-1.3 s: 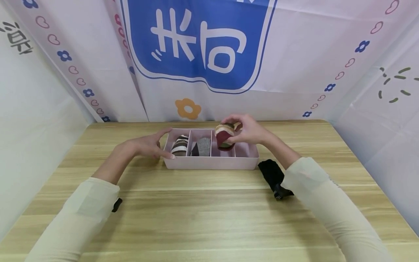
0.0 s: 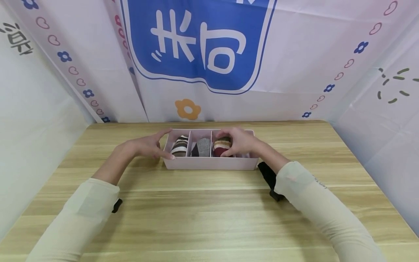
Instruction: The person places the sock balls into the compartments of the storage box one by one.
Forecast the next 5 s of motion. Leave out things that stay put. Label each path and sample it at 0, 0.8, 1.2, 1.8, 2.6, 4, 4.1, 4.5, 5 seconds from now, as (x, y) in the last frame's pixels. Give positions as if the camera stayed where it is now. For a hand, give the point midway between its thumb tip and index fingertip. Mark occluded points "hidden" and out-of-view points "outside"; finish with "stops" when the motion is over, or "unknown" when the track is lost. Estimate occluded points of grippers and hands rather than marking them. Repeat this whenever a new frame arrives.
black sock ball: (270, 177) (270, 177) (270, 177) (270, 177) (277, 177) (275, 172) (275, 171) (273, 167) (273, 161)
right hand: (213, 147) (229, 146) (243, 146) (256, 153) (263, 162) (264, 168) (265, 168) (264, 164) (265, 158)

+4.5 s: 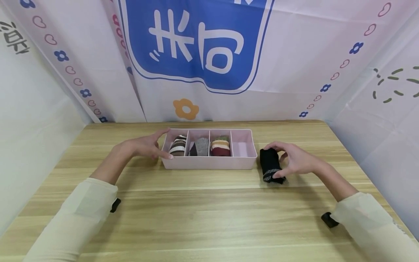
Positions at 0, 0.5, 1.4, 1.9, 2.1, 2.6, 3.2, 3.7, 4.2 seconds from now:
black sock ball: (271, 165) (271, 160) (264, 143) (257, 141) (255, 140) (251, 139) (245, 141) (243, 144) (242, 146)
right hand: (262, 163) (263, 157) (259, 140) (252, 137) (250, 136) (245, 135) (238, 138) (236, 145) (235, 146)

